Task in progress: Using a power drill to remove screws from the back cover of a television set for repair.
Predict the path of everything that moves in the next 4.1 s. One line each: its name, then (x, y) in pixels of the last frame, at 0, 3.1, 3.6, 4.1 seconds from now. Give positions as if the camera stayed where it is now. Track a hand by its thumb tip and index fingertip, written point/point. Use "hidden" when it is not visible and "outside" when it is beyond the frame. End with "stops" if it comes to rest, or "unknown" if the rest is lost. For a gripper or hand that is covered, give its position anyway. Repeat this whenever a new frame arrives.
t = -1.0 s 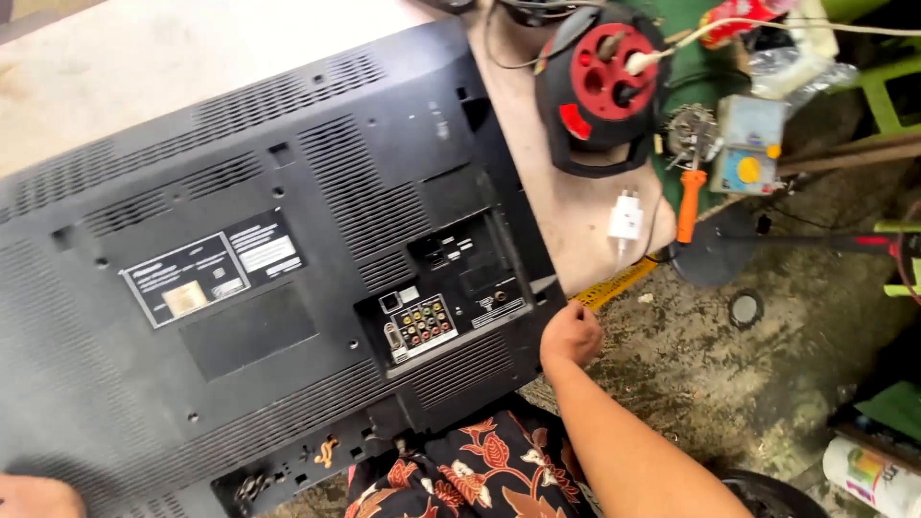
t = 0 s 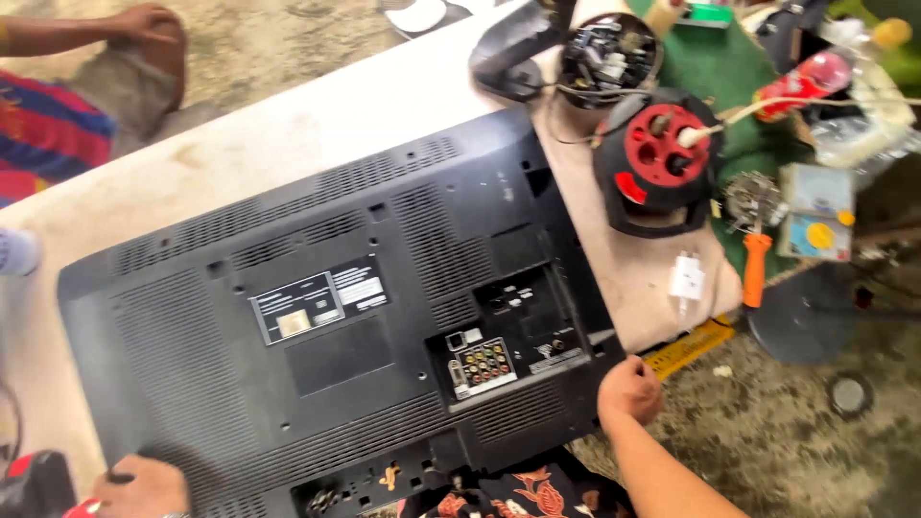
left hand: (115, 471)/(108, 477) outside outside (102, 488)/(103, 498)

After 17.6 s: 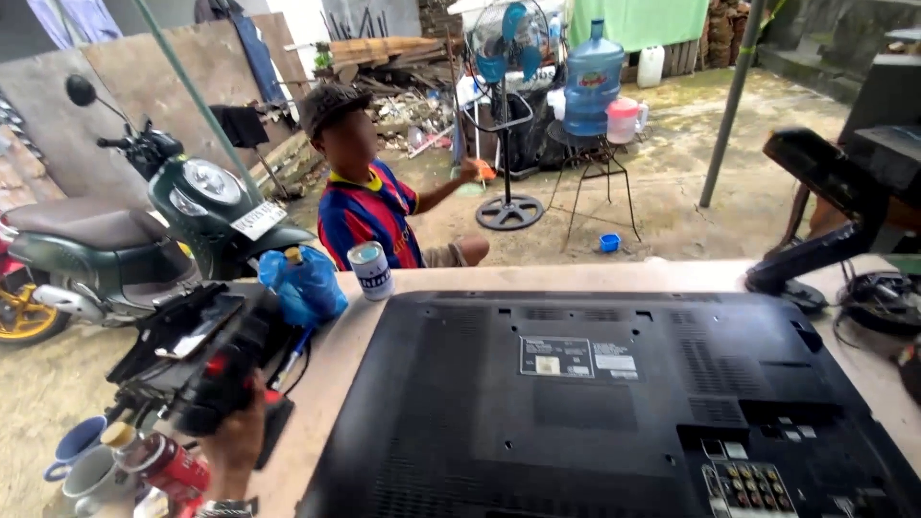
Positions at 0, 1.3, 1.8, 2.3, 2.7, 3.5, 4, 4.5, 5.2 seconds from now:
black and red cordless drill: (223, 377) hidden outside outside outside outside outside outside outside
left hand: (257, 372)/(235, 366) outside/(474, 512) outside outside/(697, 493) outside/(694, 487) outside/(696, 484) outside outside outside

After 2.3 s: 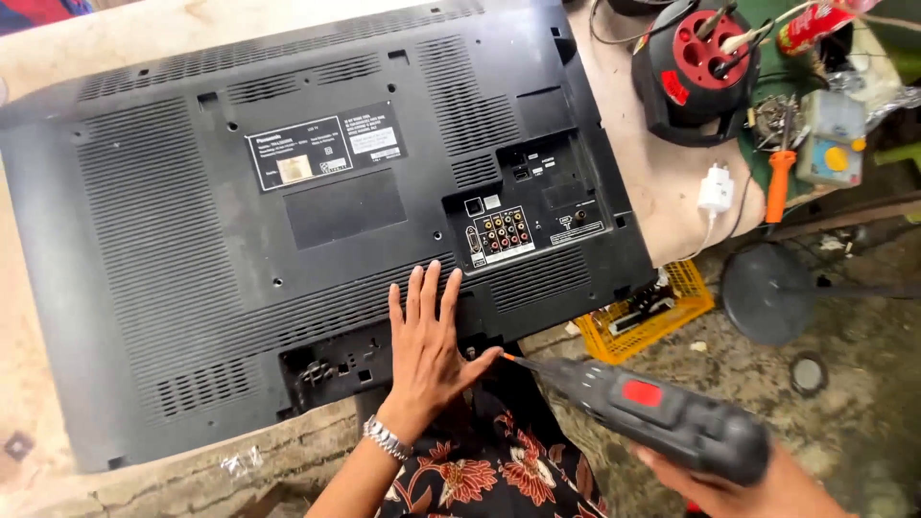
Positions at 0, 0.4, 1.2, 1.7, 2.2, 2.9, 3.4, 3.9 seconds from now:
black and red cordless drill: (662, 413) (635, 382) (588, 375) (608, 348) (609, 347) (610, 346) (695, 245) (621, 229)
left hand: (502, 347)/(457, 271) (506, 341)/(454, 265) (505, 340)/(456, 263) (483, 345)/(482, 321) (490, 331)/(489, 325) (497, 337)/(497, 324) (496, 327)/(493, 310) (464, 246)/(463, 230)
right hand: (649, 456)/(635, 422) (625, 435)/(613, 381) (617, 424)/(621, 428) (628, 402)/(641, 393) unknown

